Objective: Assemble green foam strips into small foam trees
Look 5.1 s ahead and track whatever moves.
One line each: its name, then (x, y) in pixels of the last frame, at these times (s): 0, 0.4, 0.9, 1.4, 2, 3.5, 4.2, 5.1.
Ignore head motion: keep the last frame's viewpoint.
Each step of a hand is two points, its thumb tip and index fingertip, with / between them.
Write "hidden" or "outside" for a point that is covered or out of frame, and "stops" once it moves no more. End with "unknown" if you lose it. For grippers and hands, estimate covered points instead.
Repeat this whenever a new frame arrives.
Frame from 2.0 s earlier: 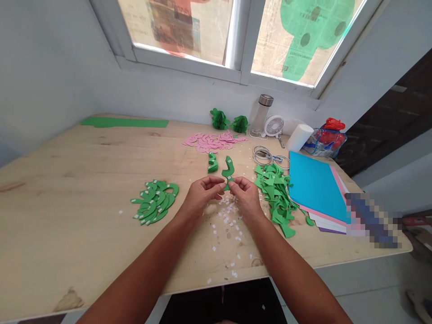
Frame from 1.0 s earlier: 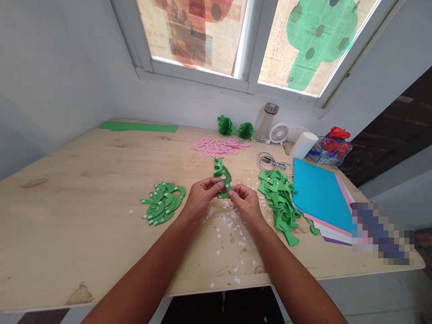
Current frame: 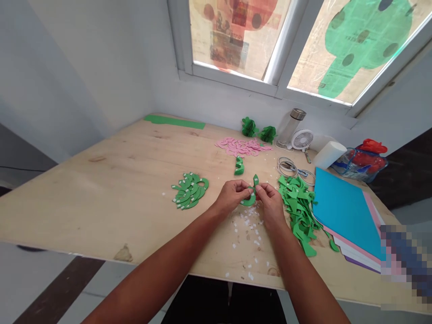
wavy green foam strip: hidden hidden hidden hidden hidden (183, 177) (231, 194) (250, 190)
left hand: (257, 192)/(253, 194) (246, 182)/(246, 183) (187, 190)/(183, 190) (181, 189)/(181, 189) (164, 182)/(170, 184) (189, 176)/(191, 178) (235, 192)/(234, 186) (253, 191)/(247, 191)

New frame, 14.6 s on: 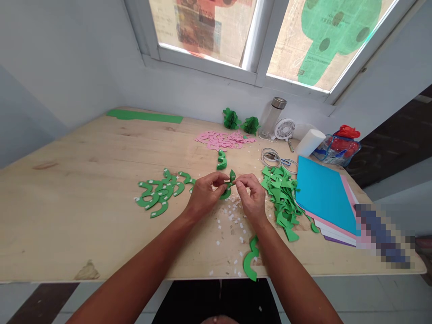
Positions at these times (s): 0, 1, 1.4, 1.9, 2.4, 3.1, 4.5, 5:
right hand: (239, 183)/(233, 185) (239, 181)/(240, 179) (241, 182)/(239, 180) (241, 183)/(238, 179) (243, 183)/(243, 178) (243, 183)/(241, 186) (236, 184)/(237, 177) (237, 183)/(237, 179)

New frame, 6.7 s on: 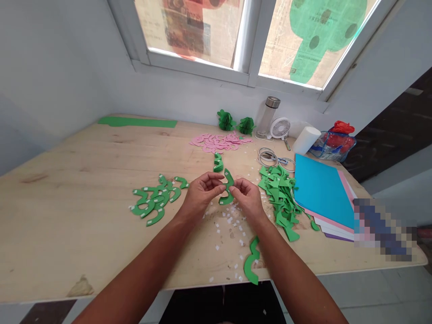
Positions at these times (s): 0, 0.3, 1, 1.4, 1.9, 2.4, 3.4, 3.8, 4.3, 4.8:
stack of wavy green foam strips: (228, 188) (228, 187) (223, 180) (222, 179) (220, 177) (219, 178) (225, 180) (227, 182) stops
left hand: (228, 187)/(224, 179) (227, 185)/(228, 183) (224, 182)/(221, 183) (222, 180)/(220, 181) (220, 179)/(218, 178) (219, 179)/(217, 178) (225, 183)/(223, 184) (226, 184)/(224, 184) (227, 186)/(225, 185) (229, 188)/(227, 187)
right hand: (229, 188)/(230, 190) (231, 188)/(232, 190) (231, 188)/(231, 184) (231, 187)/(228, 186) (226, 193)/(221, 186) (227, 193)/(220, 187) (230, 189)/(225, 188) (233, 189)/(231, 189) (233, 190)/(233, 191) (236, 192)/(235, 192)

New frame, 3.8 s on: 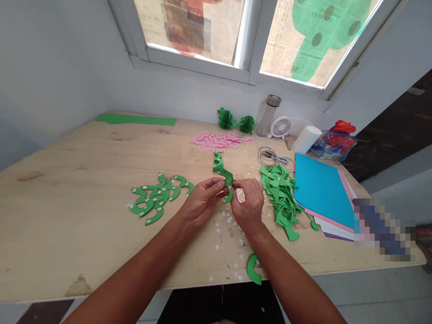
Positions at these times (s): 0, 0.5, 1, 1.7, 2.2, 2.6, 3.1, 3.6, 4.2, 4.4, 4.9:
right hand: (233, 188)/(231, 189) (234, 189)/(233, 191) (236, 191)/(235, 192) (234, 190)/(235, 192) (235, 190)/(234, 191) (236, 190)/(234, 193) (235, 190)/(234, 195) (242, 183)/(239, 182) (230, 187)/(229, 179) (230, 187)/(229, 182) (229, 187)/(228, 187)

